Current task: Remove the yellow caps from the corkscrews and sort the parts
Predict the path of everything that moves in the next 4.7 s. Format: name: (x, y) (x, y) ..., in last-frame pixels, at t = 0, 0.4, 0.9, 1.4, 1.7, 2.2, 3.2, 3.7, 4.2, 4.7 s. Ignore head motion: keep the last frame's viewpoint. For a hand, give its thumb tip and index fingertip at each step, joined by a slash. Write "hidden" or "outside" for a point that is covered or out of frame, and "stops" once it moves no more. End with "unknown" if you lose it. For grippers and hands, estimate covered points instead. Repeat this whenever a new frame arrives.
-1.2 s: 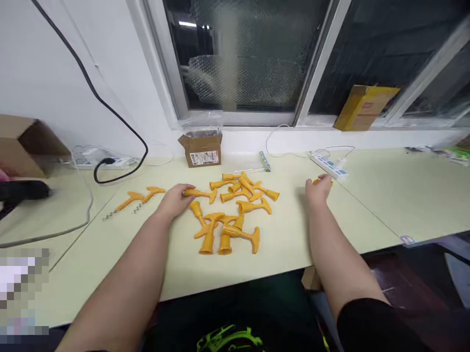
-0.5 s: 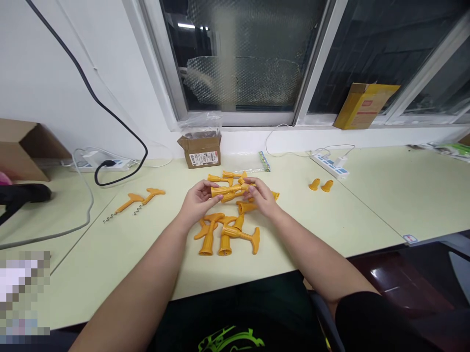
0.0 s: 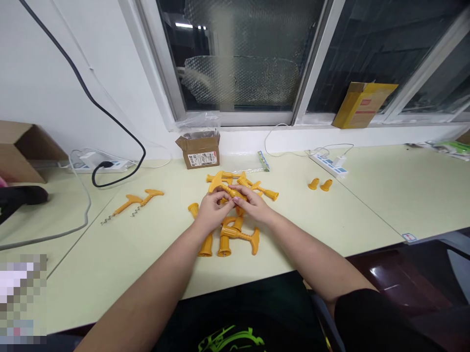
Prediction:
yellow T-handle corkscrew: (220, 186) (230, 198) (184, 183) (163, 193) (166, 192) (171, 191) stops
yellow T-handle corkscrew: (259, 189) (259, 189) (259, 189) (259, 189) (259, 189) (264, 181) (222, 200) (223, 195) (169, 184) (172, 197)
yellow corkscrew cap: (236, 195) (250, 202) (270, 181) (304, 183) (303, 179) (303, 179) (303, 179) (303, 179) hidden hidden
yellow corkscrew cap: (272, 195) (272, 195) (272, 195) (272, 195) (272, 195) (279, 181) (247, 198) (250, 197) (289, 182) hidden
left hand: (235, 200)/(231, 204) (226, 201)/(224, 186) (181, 180)/(177, 179) (173, 198)/(155, 185) (172, 197)/(160, 187) (171, 196)/(172, 188) (216, 188)/(215, 189) (225, 198)/(223, 190) (168, 178)/(160, 179) (182, 200)/(170, 193)
right hand: (234, 199)/(229, 189) (245, 192)/(242, 198) (266, 184)/(267, 178) (302, 182)/(305, 178) (281, 180)/(281, 177) (272, 183)/(275, 182) (241, 203)/(245, 197) (243, 198)/(248, 196) (285, 184)/(288, 179) (293, 178)/(297, 174)

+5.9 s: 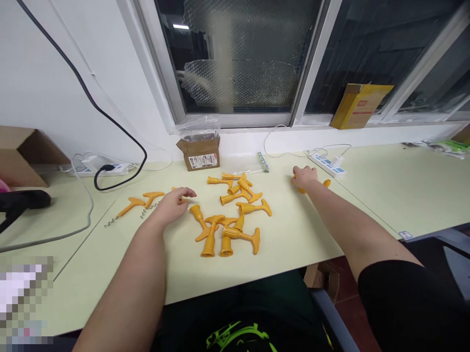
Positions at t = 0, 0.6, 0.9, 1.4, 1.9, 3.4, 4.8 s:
yellow T-handle corkscrew: (180, 200) (177, 202) (175, 203) (171, 205) stops
yellow T-handle corkscrew: (203, 229) (204, 228) (204, 226) (200, 192) (208, 199) (219, 193) (189, 195)
yellow corkscrew cap: (196, 211) (198, 210) (195, 207) (207, 187) (215, 200) (237, 193) hidden
left hand: (186, 205)/(195, 197) (195, 214)/(199, 206) (199, 208)/(194, 204) (208, 195)/(203, 191) (216, 205)/(217, 198) (222, 194)/(217, 183) (192, 197)/(191, 194)
right hand: (295, 179)/(295, 175) (242, 204)/(241, 201) (240, 197)/(240, 196) (243, 200)/(241, 199) (242, 201)/(239, 201) (239, 190)/(241, 192) (282, 179)/(282, 174)

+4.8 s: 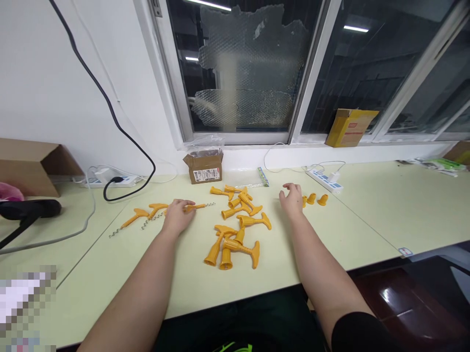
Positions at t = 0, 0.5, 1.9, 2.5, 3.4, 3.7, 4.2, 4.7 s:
yellow T-handle corkscrew: (245, 196) (246, 197) (227, 206) (220, 212) (200, 213) (189, 211) stops
yellow T-handle corkscrew: (262, 220) (262, 220) (262, 220) (262, 220) (262, 220) (262, 220) (257, 208) (238, 211)
yellow corkscrew cap: (251, 205) (254, 205) (245, 204) (238, 207) (287, 198) (286, 202) stops
yellow corkscrew cap: (248, 222) (248, 222) (248, 222) (248, 222) (248, 222) (248, 222) (266, 199) (254, 204)
left hand: (195, 209)/(194, 206) (189, 213)/(188, 208) (228, 210)/(223, 203) (220, 208)/(219, 209) (202, 216)/(198, 215) (191, 214)/(187, 211) (225, 215)/(226, 206) (232, 223)/(237, 208)
right hand: (282, 193)/(282, 188) (253, 208)/(253, 203) (239, 202)/(241, 205) (238, 213)/(235, 213) (284, 203)/(285, 194) (260, 210)/(258, 204) (253, 208)/(256, 206) (248, 199)/(247, 204)

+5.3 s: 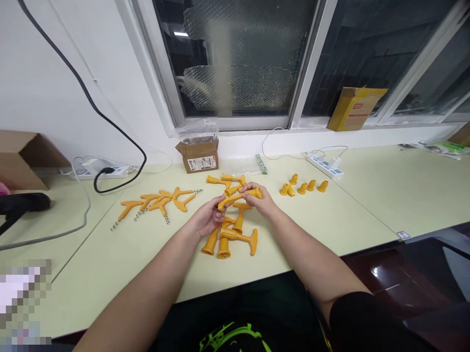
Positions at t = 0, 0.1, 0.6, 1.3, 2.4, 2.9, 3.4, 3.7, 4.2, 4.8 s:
yellow T-handle corkscrew: (228, 201) (227, 201) (189, 186) hidden (137, 233) stops
yellow T-handle corkscrew: (242, 208) (242, 208) (242, 208) (242, 208) (233, 203) (224, 201) (208, 193) (203, 189) (198, 186) (194, 190)
yellow corkscrew cap: (254, 193) (253, 192) (269, 191) (281, 195) stops
yellow corkscrew cap: (238, 225) (238, 225) (238, 225) (239, 224) (252, 209) (240, 204) (252, 194) (254, 189) (255, 194) (255, 193)
left hand: (226, 197)/(227, 205) (223, 196)/(223, 204) (193, 188)/(190, 189) unknown
right hand: (241, 195)/(243, 194) (242, 194)/(244, 191) (266, 188)/(271, 187) (245, 204)/(243, 205) (247, 205)/(243, 201) (239, 207)/(243, 202) (247, 195)/(246, 188) (249, 191)/(253, 186) (252, 190)/(257, 186) (255, 185)/(258, 184)

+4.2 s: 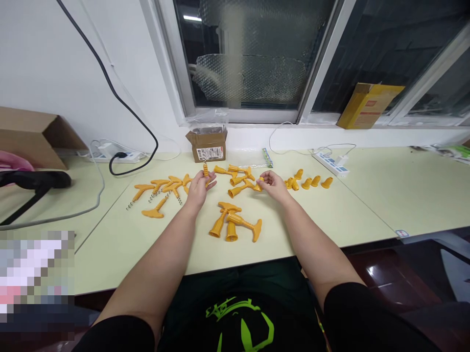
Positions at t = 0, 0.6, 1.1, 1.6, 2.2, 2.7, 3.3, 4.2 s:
yellow T-handle corkscrew: (206, 174) (202, 178) (178, 189) (146, 229) (173, 217) (168, 209) stops
yellow T-handle corkscrew: (253, 228) (253, 228) (253, 228) (253, 228) (252, 230) (258, 195) (231, 189) (213, 186)
yellow corkscrew cap: (259, 185) (260, 184) (267, 189) (280, 187) (284, 190) stops
yellow corkscrew cap: (234, 219) (234, 219) (234, 219) (234, 219) (234, 220) (255, 191) (246, 191) (258, 185)
left hand: (209, 179)/(210, 177) (203, 176)/(205, 176) (178, 187)/(184, 182) (154, 221)/(150, 218) (180, 221)/(175, 209) (179, 208)/(170, 192) (232, 183)/(233, 177) (213, 176)/(208, 175)
right hand: (257, 181)/(261, 178) (260, 177)/(263, 177) (265, 182)/(268, 179) (280, 189)/(275, 183) (245, 219)/(247, 213) (252, 202)/(251, 193) (244, 179)/(245, 185) (254, 188)/(258, 183)

